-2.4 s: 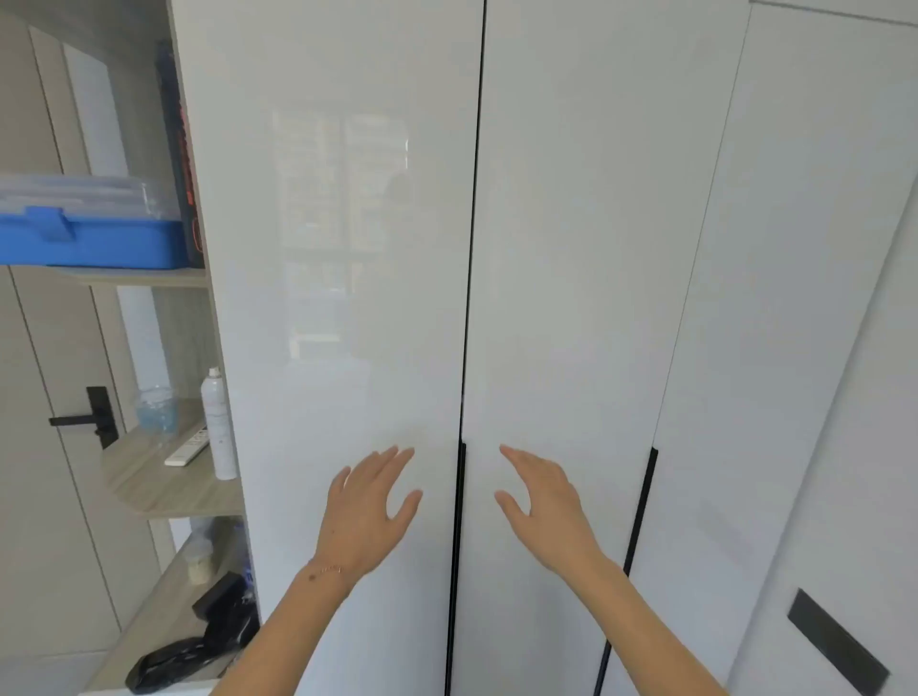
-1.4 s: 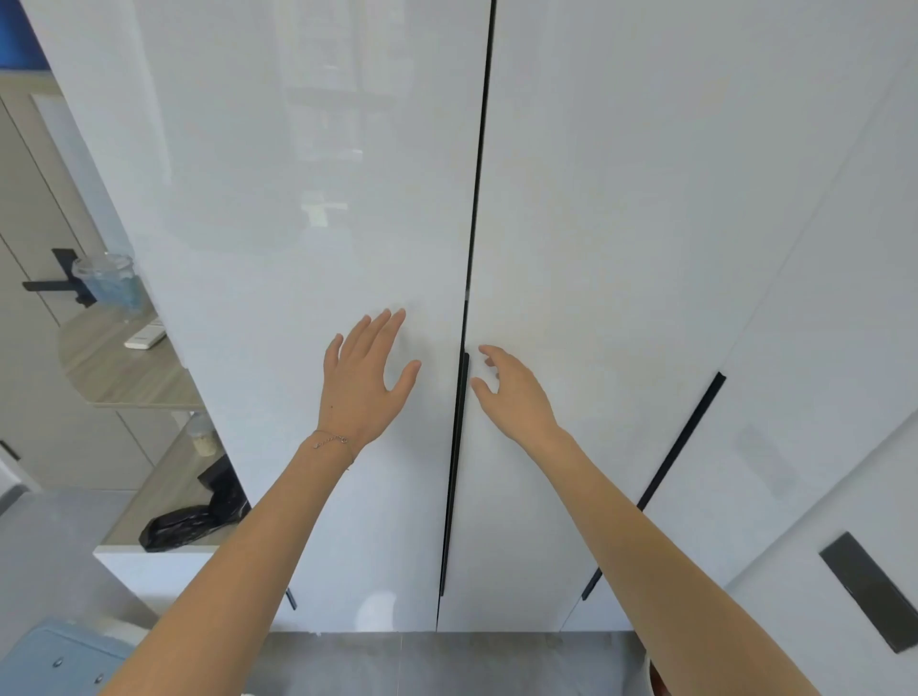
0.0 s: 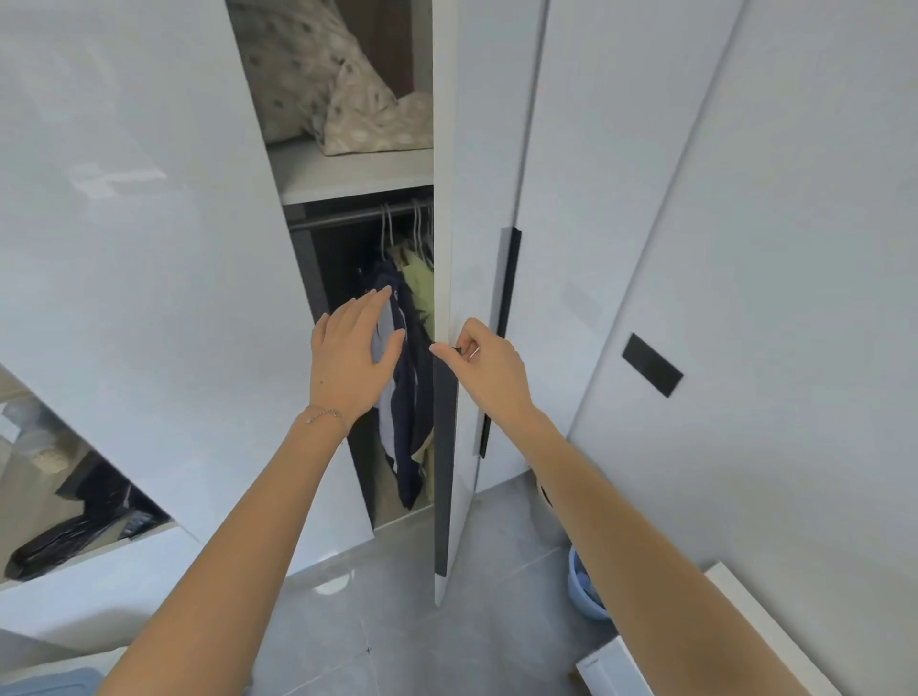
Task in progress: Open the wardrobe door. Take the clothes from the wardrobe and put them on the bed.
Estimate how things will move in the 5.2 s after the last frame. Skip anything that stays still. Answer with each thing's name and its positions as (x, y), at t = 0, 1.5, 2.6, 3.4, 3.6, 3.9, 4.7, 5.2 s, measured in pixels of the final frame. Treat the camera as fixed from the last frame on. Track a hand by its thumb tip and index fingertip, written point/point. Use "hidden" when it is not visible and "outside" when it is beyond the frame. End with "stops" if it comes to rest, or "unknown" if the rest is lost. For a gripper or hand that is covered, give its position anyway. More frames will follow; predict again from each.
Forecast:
white wardrobe door with long black handle: (473, 258) (538, 320) stops
glossy white wardrobe door: (165, 258) (165, 258) (126, 236) outside outside (73, 424) stops
left hand: (398, 328)/(386, 290) (311, 326)/(278, 289) (289, 277)/(242, 226) outside outside outside (268, 338)/(237, 302) (283, 313)/(264, 282)
right hand: (435, 342)/(462, 356) (405, 319)/(409, 280) (333, 306)/(324, 280) (158, 506)/(146, 459) (130, 539)/(112, 491) (153, 502)/(136, 455) (348, 327)/(341, 301) (368, 319)/(380, 290)

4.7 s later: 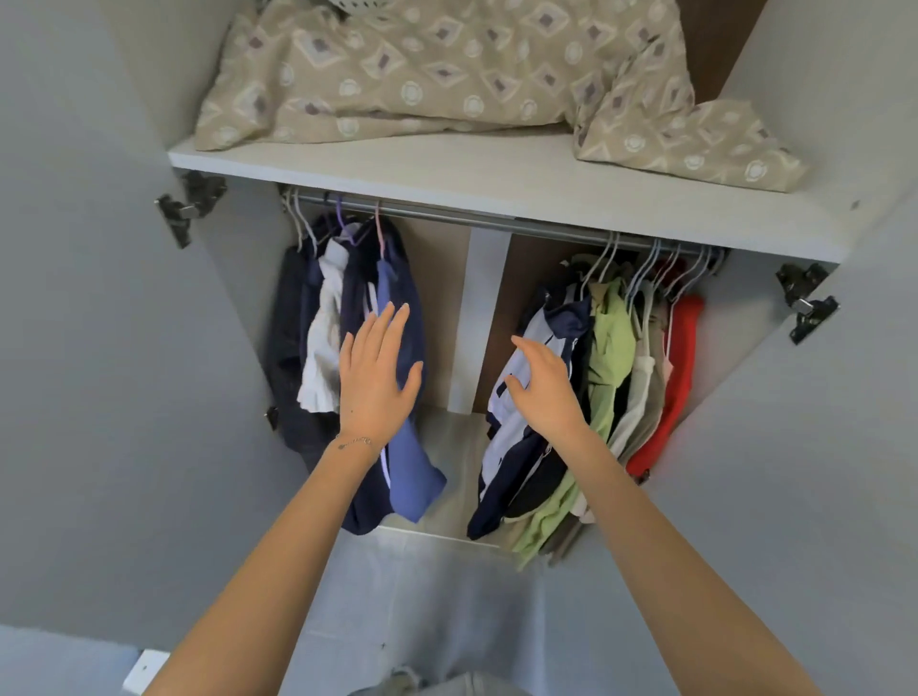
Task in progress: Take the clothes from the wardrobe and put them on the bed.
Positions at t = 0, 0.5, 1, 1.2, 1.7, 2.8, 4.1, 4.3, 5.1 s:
lavender and navy jacket on hanger: (516, 423) (516, 423) (519, 388) (516, 388) (508, 385) (489, 384) (549, 342) (560, 368) (714, 656)
blue trousers on pink hanger: (406, 402) (406, 402) (406, 402) (406, 402) (406, 402) (420, 371) (512, 463) (523, 482) (609, 677)
left hand: (418, 359)/(405, 307) (448, 322)/(444, 280) (457, 316)/(455, 284) (452, 322)/(452, 294) (427, 317)/(424, 290) (423, 271)/(426, 262) (506, 345)/(509, 346) (525, 363)/(522, 331) (735, 607)/(686, 568)
right hand: (509, 375)/(515, 339) (534, 361)/(562, 332) (552, 327)/(552, 343) (552, 324)/(554, 339) (535, 312)/(541, 331) (517, 318)/(530, 338) (560, 393)/(567, 420) (580, 427)/(596, 462) outside

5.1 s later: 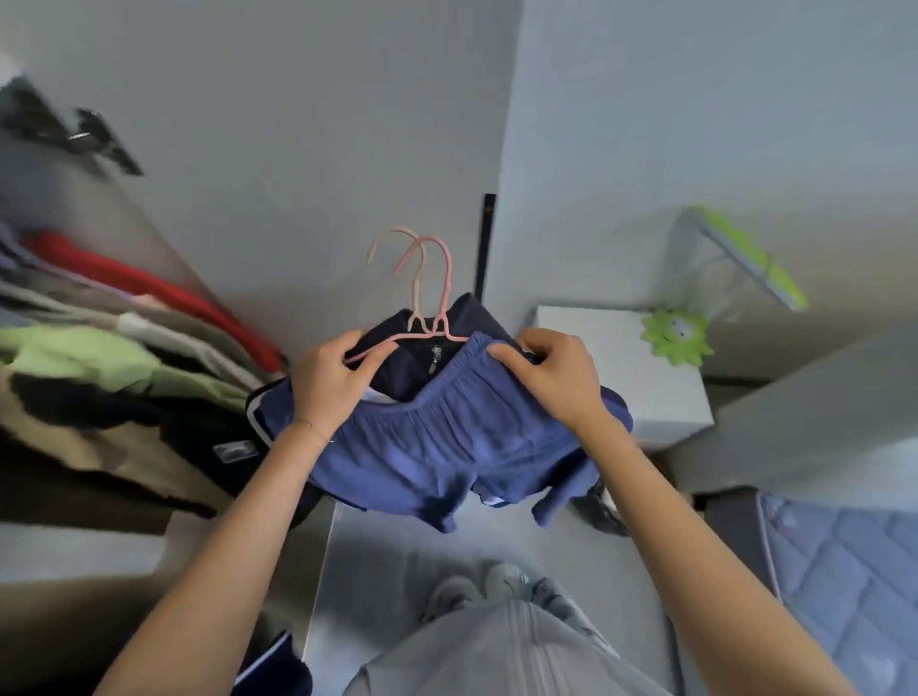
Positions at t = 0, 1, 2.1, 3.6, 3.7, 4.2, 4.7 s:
lavender and navy jacket on hanger: (423, 359) outside outside (805, 672) (805, 672) (805, 672) hidden
blue trousers on pink hanger: (438, 438) outside outside outside stops
left hand: (391, 341)/(361, 368) outside outside outside outside (820, 469)/(782, 423) (424, 571)/(372, 532)
right hand: (493, 342)/(544, 367) outside outside outside outside (899, 487)/(905, 438) (518, 521)/(507, 459)

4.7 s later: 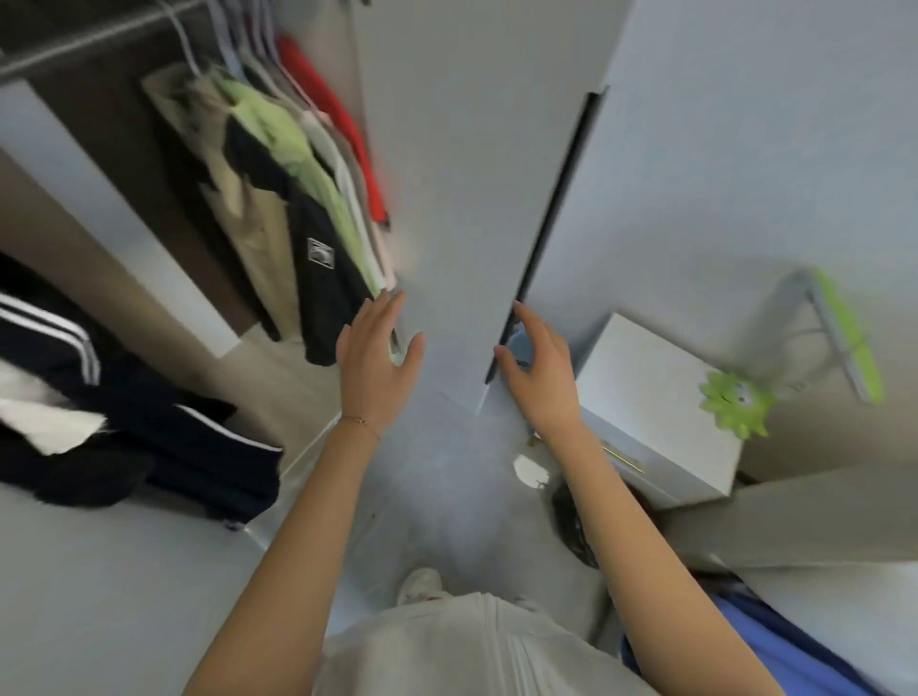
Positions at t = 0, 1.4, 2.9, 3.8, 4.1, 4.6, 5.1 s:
tan and black jacket on hanger: (265, 222) (234, 171) (144, 202) (111, 217) (127, 204) (198, 228) (222, 226)
navy white-striped trousers on purple hanger: (115, 395) (115, 395) (115, 395) (131, 359) (166, 338) (232, 317) (277, 335)
left hand: (410, 332)/(392, 293) (181, 215)/(148, 202) outside outside (12, 207)/outside (122, 180)/(124, 200) (206, 202)/(203, 215)
right hand: (492, 343)/(509, 300) (256, 180)/(262, 142) (163, 185)/(176, 198) (154, 199)/(177, 216) (156, 182)/(180, 198) (178, 200)/(198, 217) (223, 229)/(241, 235)

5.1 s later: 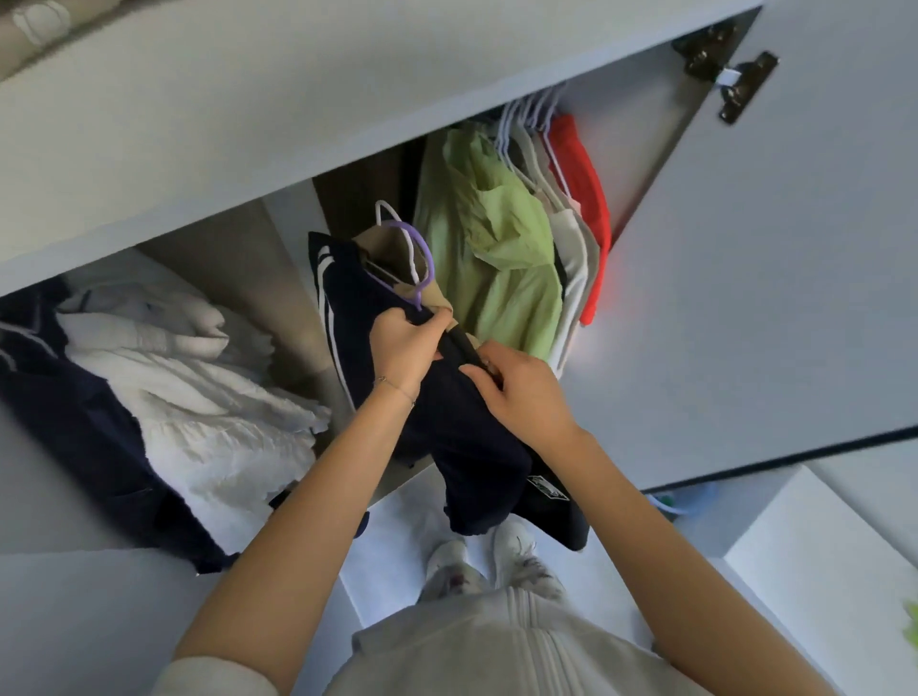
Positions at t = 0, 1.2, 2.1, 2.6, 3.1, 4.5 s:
tan and black jacket on hanger: (502, 416) (896, 659) outside hidden hidden outside
navy white-striped trousers on purple hanger: (438, 416) (754, 683) outside outside outside outside
left hand: (448, 317)/(440, 329) (832, 601)/(841, 508) outside unknown
right hand: (466, 364)/(479, 370) outside outside unknown

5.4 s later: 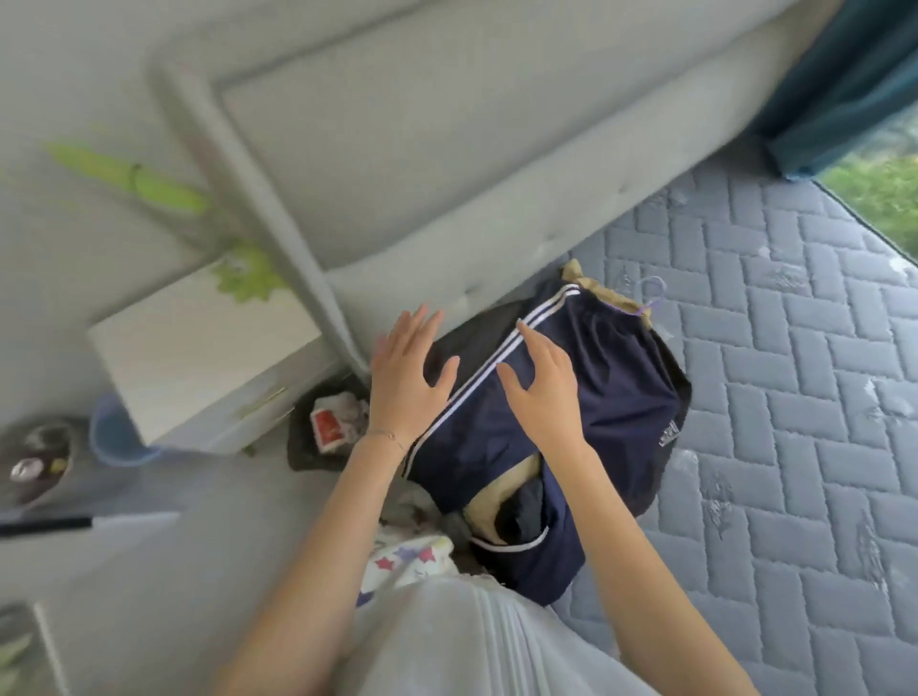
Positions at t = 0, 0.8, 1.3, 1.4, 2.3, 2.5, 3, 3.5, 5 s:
left hand: (454, 356)/(442, 313) outside outside outside outside outside unknown
right hand: (501, 361)/(523, 320) outside outside outside outside outside outside unknown

